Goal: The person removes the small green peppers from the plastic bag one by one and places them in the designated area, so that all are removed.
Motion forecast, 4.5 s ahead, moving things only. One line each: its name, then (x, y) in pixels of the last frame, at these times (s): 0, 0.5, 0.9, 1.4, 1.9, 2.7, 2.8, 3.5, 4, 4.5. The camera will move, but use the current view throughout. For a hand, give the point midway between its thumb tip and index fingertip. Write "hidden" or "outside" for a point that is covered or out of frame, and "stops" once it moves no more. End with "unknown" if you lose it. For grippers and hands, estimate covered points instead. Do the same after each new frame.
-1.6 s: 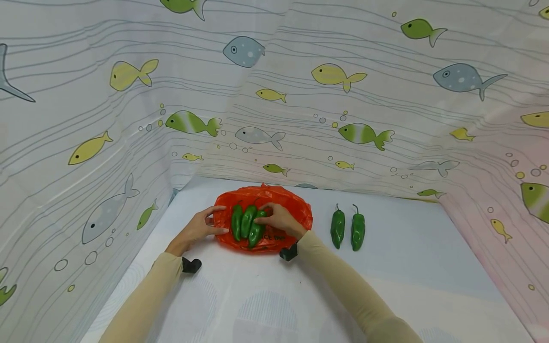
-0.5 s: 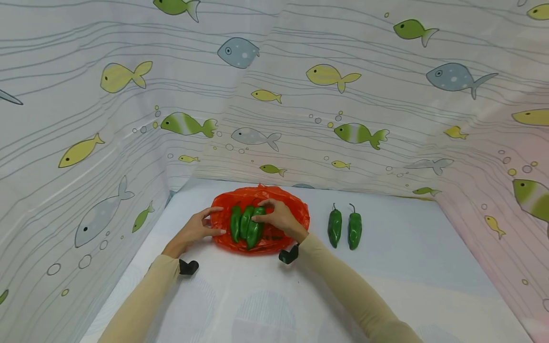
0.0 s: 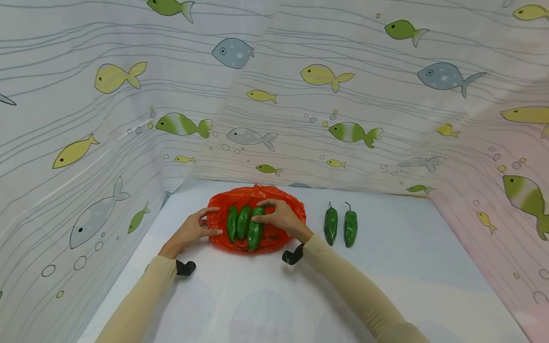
small green pepper: (256, 229) (264, 229) (272, 226) (283, 224) (292, 224) (313, 221) (316, 221) (340, 222) (357, 221) (367, 224)
right hand: (250, 213) (257, 213) (265, 210) (276, 208) (286, 208) (307, 206) (310, 206) (336, 207) (352, 207) (364, 209)

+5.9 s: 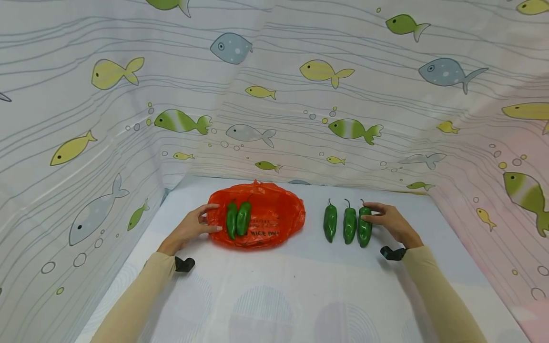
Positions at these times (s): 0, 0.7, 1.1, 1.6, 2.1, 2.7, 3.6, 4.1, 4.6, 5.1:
right hand: (360, 212) (354, 212) (355, 210) (355, 205) (341, 199) (317, 196) (280, 198) (264, 202) (254, 205) (246, 206)

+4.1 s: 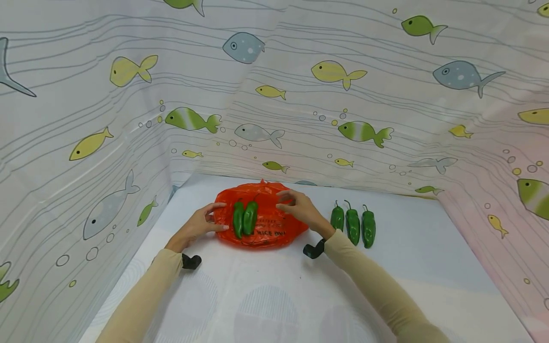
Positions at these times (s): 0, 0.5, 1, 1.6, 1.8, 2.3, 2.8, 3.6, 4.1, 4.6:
small green pepper: (250, 218) (250, 218) (250, 218) (250, 218) (250, 218) (251, 218) (251, 219) (253, 219) (257, 221) (262, 223)
right hand: (272, 202) (261, 205) (253, 205) (250, 204) (250, 201) (243, 206) (244, 206) (246, 206) (247, 210) (252, 211)

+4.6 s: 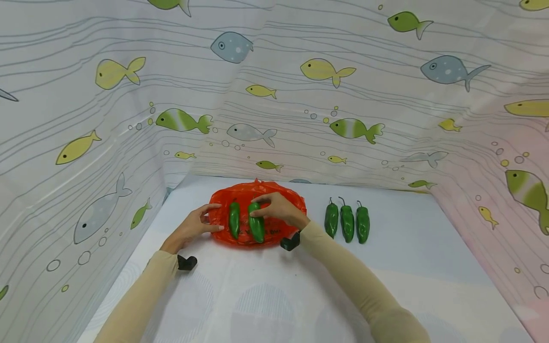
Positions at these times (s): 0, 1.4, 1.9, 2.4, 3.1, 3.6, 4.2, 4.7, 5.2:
small green pepper: (256, 222) (290, 215) (305, 214) (320, 211) (335, 211) (346, 214) (358, 217) (367, 221) (377, 224)
right hand: (246, 210) (280, 202) (295, 200) (313, 197) (330, 197) (341, 199) (354, 202) (364, 207) (373, 210)

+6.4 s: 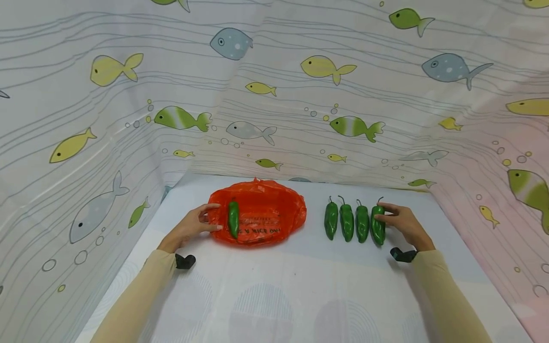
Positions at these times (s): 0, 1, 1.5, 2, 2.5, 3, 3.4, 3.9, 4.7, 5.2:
right hand: (373, 211) (373, 210) (381, 199) (365, 194) (344, 193) (318, 188) (301, 182) (280, 189) (249, 200) (235, 201)

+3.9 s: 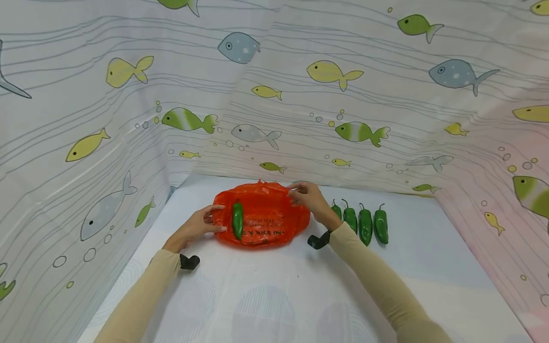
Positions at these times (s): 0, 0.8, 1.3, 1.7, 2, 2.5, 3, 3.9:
right hand: (284, 191) (253, 202) (239, 202) (236, 203) (234, 207) (227, 210) stops

